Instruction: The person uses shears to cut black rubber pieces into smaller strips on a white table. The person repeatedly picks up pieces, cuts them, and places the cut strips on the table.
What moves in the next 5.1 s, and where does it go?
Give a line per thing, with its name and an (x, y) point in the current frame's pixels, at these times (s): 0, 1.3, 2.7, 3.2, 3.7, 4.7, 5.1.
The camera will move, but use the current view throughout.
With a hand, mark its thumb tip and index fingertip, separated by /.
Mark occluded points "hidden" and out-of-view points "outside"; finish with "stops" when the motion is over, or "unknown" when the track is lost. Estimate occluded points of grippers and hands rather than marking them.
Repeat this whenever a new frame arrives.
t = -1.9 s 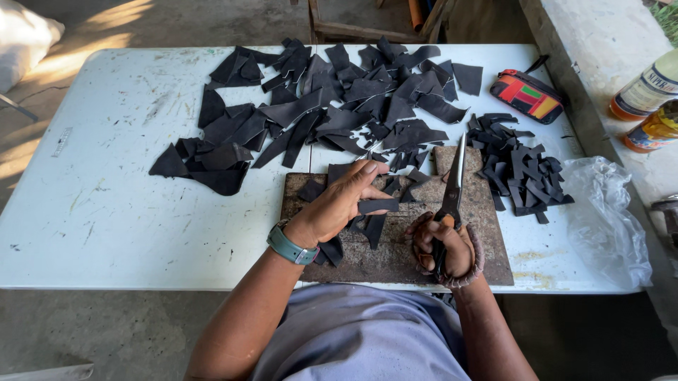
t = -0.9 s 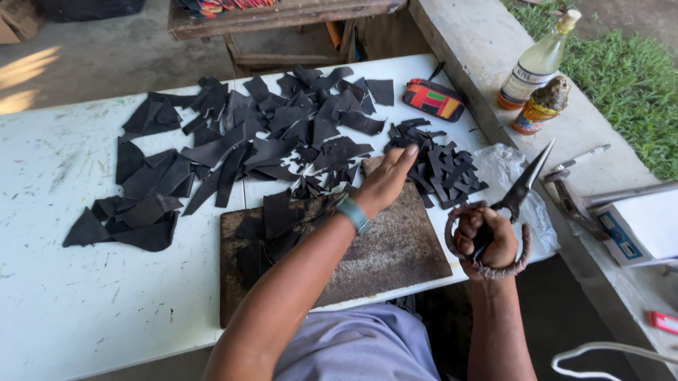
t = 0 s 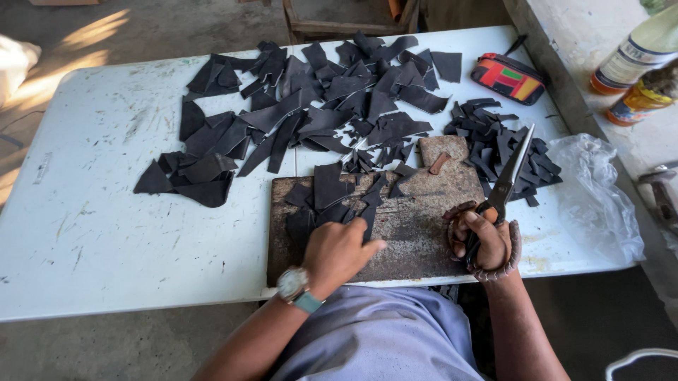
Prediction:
large shears with wrapped handles: (496, 203) (405, 236) (399, 213) (390, 226) (391, 218) stops
narrow black rubber piece: (333, 217) (338, 156) (362, 159) (365, 156) (371, 163) (381, 179) (382, 181)
left hand: (380, 242)/(360, 234) (342, 161)/(336, 153) (381, 171)/(373, 157) (357, 167)/(352, 145) (366, 167)/(352, 137) (378, 172)/(377, 173) (376, 173)/(375, 172)
right hand: (471, 215)/(463, 224) (393, 262)/(390, 255) (385, 236)/(386, 241) (381, 252)/(374, 243) (384, 244)/(382, 237) (375, 232)/(380, 243) (369, 229)/(369, 239)

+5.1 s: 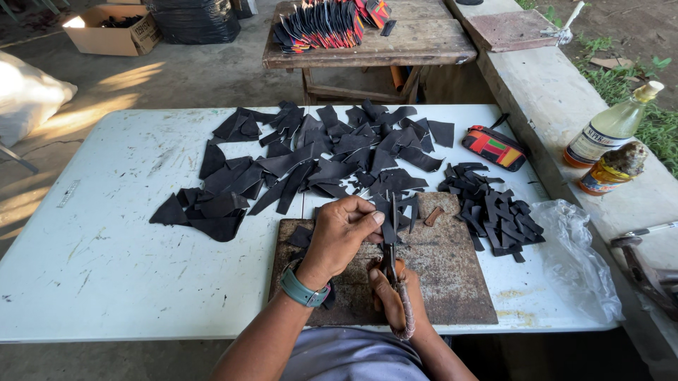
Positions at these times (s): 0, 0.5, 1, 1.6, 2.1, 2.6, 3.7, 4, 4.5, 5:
large shears with wrapped handles: (390, 259) (400, 250) (388, 253) (394, 255) (418, 241) (417, 229) (476, 241) (470, 241) stops
narrow black rubber piece: (386, 223) (357, 210) (367, 221) (372, 217) (374, 228) (402, 300) hidden hidden hidden hidden
wide black rubber piece: hidden hidden hidden hidden hidden (330, 220) (330, 220) (330, 220) (342, 216) (355, 197)
left hand: (380, 216)/(379, 216) (367, 215)/(369, 205) (379, 219)/(369, 211) (378, 221)/(366, 210) (374, 222)/(374, 208) (412, 291)/(424, 275) (283, 224)/(280, 219) (330, 223)/(307, 236) (341, 229)/(322, 220) (344, 208)/(341, 199)
right hand: (372, 268)/(371, 279) (383, 269)/(378, 274) (373, 271)/(370, 264) (382, 275)/(380, 275) (392, 255)/(396, 267) (391, 264)/(389, 256) (461, 255)/(452, 269) (456, 253)/(448, 267) stops

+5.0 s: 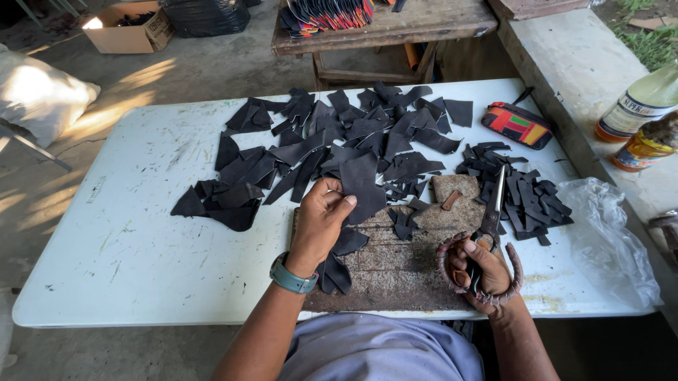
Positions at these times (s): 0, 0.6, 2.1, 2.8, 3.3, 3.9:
large shears with wrapped handles: (490, 225) (487, 230) (401, 252) (407, 257) stops
wide black rubber piece: (362, 187) (361, 193) (377, 193) (391, 211) (389, 209) (393, 217)
left hand: (355, 198)/(351, 189) (362, 210)/(361, 192) (381, 206)/(383, 182) (389, 212)/(388, 202) (390, 212)/(393, 196) (392, 224)/(395, 214)
right hand: (472, 241)/(464, 253) (459, 250)/(460, 266) (387, 274)/(391, 281) (393, 278)/(395, 283) (387, 266)/(386, 275) (390, 268)/(386, 267)

